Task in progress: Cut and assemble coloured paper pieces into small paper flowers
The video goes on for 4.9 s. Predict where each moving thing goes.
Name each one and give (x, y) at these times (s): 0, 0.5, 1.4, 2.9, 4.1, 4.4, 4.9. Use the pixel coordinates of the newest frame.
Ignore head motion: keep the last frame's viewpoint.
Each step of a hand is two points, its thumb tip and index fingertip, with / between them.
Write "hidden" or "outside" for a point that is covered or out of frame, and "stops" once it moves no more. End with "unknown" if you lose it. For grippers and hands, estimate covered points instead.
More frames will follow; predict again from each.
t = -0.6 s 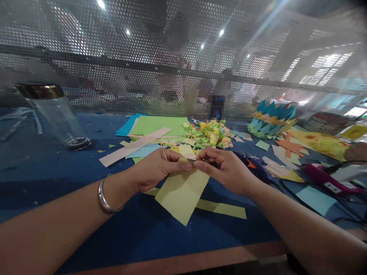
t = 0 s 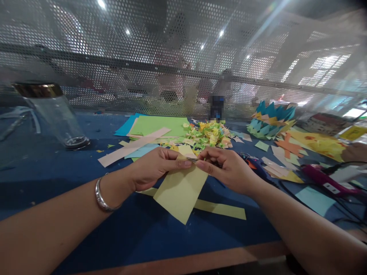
pale yellow paper sheet: (181, 190) (183, 190) (184, 195) (186, 189) (137, 179) (117, 183) (117, 183)
left hand: (194, 164)/(191, 171) (198, 167)/(189, 175) (199, 170)/(192, 179) (193, 163)/(192, 171) (160, 161)/(161, 157) (183, 158)/(192, 139) (196, 152)/(193, 153)

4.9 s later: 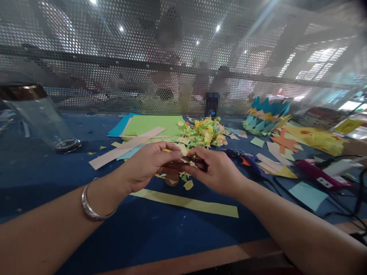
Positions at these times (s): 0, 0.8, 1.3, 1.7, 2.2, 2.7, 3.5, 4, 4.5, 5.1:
small scissors with dark purple handles: (190, 160) (196, 164) (199, 166) hidden hidden hidden hidden hidden hidden hidden
thin yellow paper strip: (185, 159) (158, 141) (176, 169) (179, 173) (181, 165) stops
left hand: (186, 153)/(184, 154) (164, 142)/(161, 139) (177, 155)/(172, 148) (178, 158)/(174, 150) (182, 161)/(175, 146) (185, 162)/(175, 150) (182, 160)/(173, 151) (187, 165)/(175, 151) (188, 167)/(175, 151) (185, 170)/(176, 152)
right hand: (185, 169)/(189, 161) (193, 166)/(198, 166) (200, 160)/(201, 165) (185, 181)/(177, 176) (187, 173)/(181, 173) (186, 170)/(183, 170) (183, 172)/(180, 173) (184, 169)/(183, 168) (183, 169)/(185, 170) (183, 170)/(185, 171)

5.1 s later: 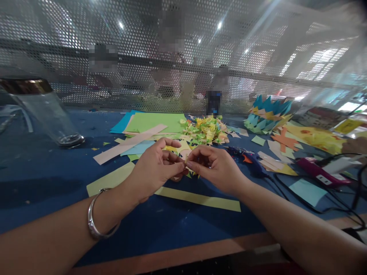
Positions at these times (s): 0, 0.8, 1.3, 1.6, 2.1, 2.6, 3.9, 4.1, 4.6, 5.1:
left hand: (189, 165)/(180, 147) (190, 165)/(181, 148) (189, 161)/(179, 148) (189, 159)/(178, 146) (191, 161)/(180, 147) (191, 165)/(182, 150) (193, 169)/(187, 154) (193, 170)/(187, 157) stops
right hand: (187, 165)/(189, 166) (186, 164)/(187, 165) (187, 164)/(187, 163) (189, 164)/(188, 162) (187, 163)/(190, 163) (186, 164)/(190, 164) (189, 163)/(191, 157) stops

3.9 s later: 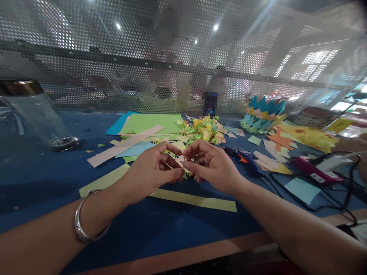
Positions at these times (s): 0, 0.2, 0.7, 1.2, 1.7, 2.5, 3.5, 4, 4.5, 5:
thin yellow paper strip: (179, 161) (179, 162) (180, 162) (181, 162) (181, 163) (171, 154) (179, 162) (180, 160) (180, 159) (183, 164)
left hand: (188, 170)/(183, 156) (188, 172)/(183, 158) (189, 173)/(185, 159) (186, 174)/(183, 159) (190, 172)/(185, 161) (173, 149)/(167, 148) (184, 164)/(177, 162) (185, 161)/(178, 159) (179, 151)/(179, 158) (184, 156)/(184, 162)
right hand: (184, 164)/(186, 158) (185, 163)/(187, 157) (185, 163)/(188, 157) (186, 163)/(188, 157) (183, 166)/(187, 159) (204, 163)/(203, 165) (204, 149)/(208, 151) (197, 145)/(199, 144) stops

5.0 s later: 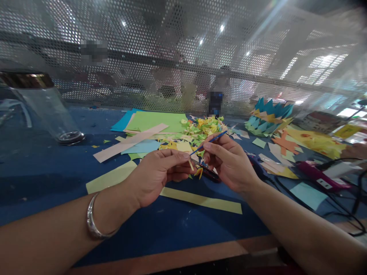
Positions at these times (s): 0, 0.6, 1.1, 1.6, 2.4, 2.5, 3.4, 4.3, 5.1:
thin yellow paper strip: (191, 163) (185, 165) (186, 166) (178, 153) (179, 155) (183, 162) (183, 159) (178, 152) (178, 151)
thin blue paintbrush: (211, 141) (215, 152) (215, 153) (215, 153) (217, 156) (216, 156) (215, 156) (213, 150) (213, 152)
left hand: (192, 155)/(192, 161) (190, 156)/(185, 166) (192, 157)/(189, 166) (190, 161)/(187, 157) (189, 159)/(187, 153) (187, 161)/(185, 155) (187, 161)/(183, 155) (180, 149)/(176, 142) (184, 149)/(179, 143)
right hand: (204, 144)/(208, 145) (201, 146)/(206, 156) (199, 150)/(205, 162) (197, 153)/(202, 164) (196, 157)/(200, 163) (196, 158)/(200, 164) (195, 159)/(199, 164) (202, 148)/(206, 157) (201, 152)/(206, 161)

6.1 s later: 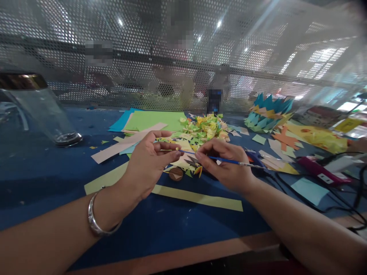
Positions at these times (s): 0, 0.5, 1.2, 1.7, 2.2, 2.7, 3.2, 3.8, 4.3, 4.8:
thin yellow paper strip: (175, 150) (178, 149) (184, 152) (186, 153) (187, 153) (184, 150) (173, 142) (187, 154) (189, 155) (191, 158)
thin blue paintbrush: (219, 159) (218, 165) (222, 167) (226, 162) (228, 160) (228, 160) (225, 160) (220, 164) stops
left hand: (186, 152)/(171, 135) (183, 151)/(172, 135) (187, 156)/(179, 133) (191, 159)/(186, 143) (189, 156)/(187, 145) (188, 149)/(179, 139) (179, 144)/(169, 137) (188, 154)/(181, 144) (190, 156)/(180, 146) (192, 159)/(182, 150)
right hand: (197, 154)/(200, 159) (198, 158)/(200, 162) (200, 159)/(202, 163) (202, 155)/(207, 163) (205, 154)/(209, 163) (203, 153)/(208, 163) (205, 153)/(210, 162) (195, 157)/(191, 156) (194, 159)/(191, 156) (196, 159)/(193, 159)

